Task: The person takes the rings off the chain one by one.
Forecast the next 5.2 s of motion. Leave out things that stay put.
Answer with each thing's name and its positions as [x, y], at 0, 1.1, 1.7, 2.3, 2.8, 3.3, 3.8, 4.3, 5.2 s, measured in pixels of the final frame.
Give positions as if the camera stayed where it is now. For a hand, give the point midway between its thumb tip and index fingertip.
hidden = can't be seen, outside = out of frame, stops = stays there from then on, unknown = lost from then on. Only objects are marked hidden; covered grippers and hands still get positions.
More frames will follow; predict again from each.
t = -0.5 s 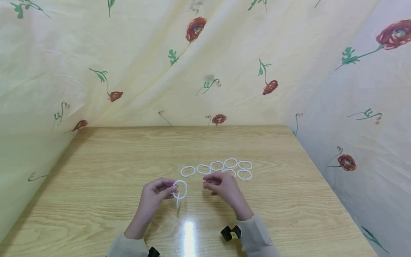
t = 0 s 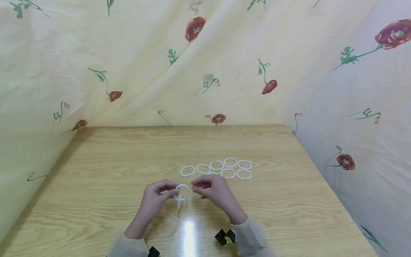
white plastic chain ring: [182, 192] [183, 189] [186, 184] [189, 179] [190, 178] [188, 180] [188, 179] [188, 179] [202, 170]
white plastic chain ring: [180, 203] [183, 198] [184, 192] [186, 190] stops
left hand: [186, 189] [191, 191] [192, 194] stops
right hand: [199, 188] [195, 186] [199, 182] [203, 177] [205, 177] [202, 181] [203, 181] [203, 180] [215, 173]

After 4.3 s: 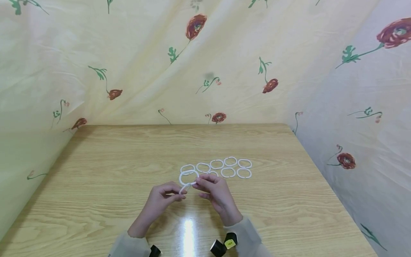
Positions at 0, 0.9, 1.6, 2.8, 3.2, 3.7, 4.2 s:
white plastic chain ring: [189, 178] [202, 169] [198, 176] [198, 179] stops
white plastic chain ring: [186, 189] [184, 187] [185, 187] [179, 186] [180, 186] [177, 184] [177, 183]
left hand: [191, 195] [190, 193] [189, 192] [183, 185] stops
right hand: [204, 179] [215, 172] [210, 177] [210, 179] [210, 179] [212, 178] [214, 177]

